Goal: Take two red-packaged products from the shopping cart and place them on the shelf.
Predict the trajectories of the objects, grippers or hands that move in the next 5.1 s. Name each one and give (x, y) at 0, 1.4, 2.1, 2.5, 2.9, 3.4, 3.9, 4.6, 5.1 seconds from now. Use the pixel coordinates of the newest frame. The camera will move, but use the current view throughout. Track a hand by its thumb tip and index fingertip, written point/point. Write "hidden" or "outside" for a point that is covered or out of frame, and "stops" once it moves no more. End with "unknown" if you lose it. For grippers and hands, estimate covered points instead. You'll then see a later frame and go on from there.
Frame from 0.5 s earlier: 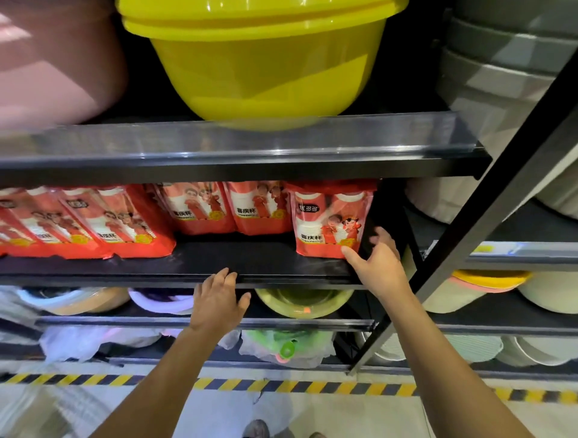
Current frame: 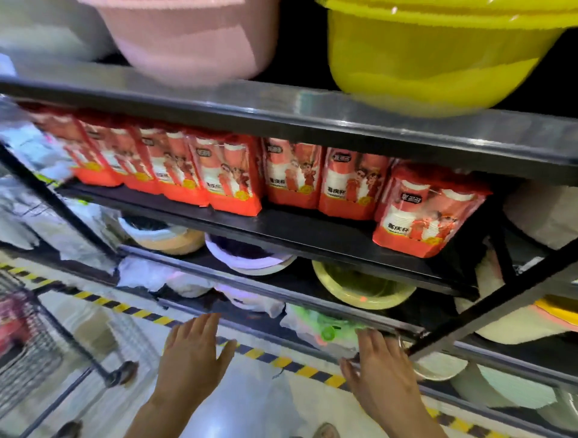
red pack of paper cups: hidden outside outside outside outside outside outside outside (28, 349)
left hand: (235, 339)/(212, 328) outside outside outside outside outside outside outside outside
right hand: (337, 351)/(355, 325) outside outside outside outside/(25, 319) outside/(6, 323) outside outside outside/(70, 359)

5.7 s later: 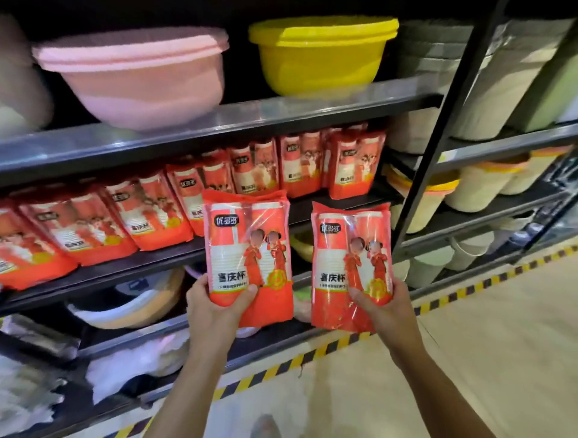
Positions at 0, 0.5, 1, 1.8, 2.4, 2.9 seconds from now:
red pack of paper cups: (248, 258) (268, 205) (263, 194) (256, 197) (258, 195) (259, 192)
red pack of paper cups: (351, 266) (338, 210) (327, 185) (314, 180) stops
left hand: (254, 286)/(220, 268) (270, 218)/(245, 210) (272, 204)/(248, 201) (269, 206)/(243, 204) (262, 207)/(244, 205) (261, 204)/(243, 201)
right hand: (350, 290)/(377, 273) (339, 226)/(361, 218) (329, 205)/(342, 186) (317, 196)/(329, 180) (314, 191)/(330, 181) (314, 188)/(331, 179)

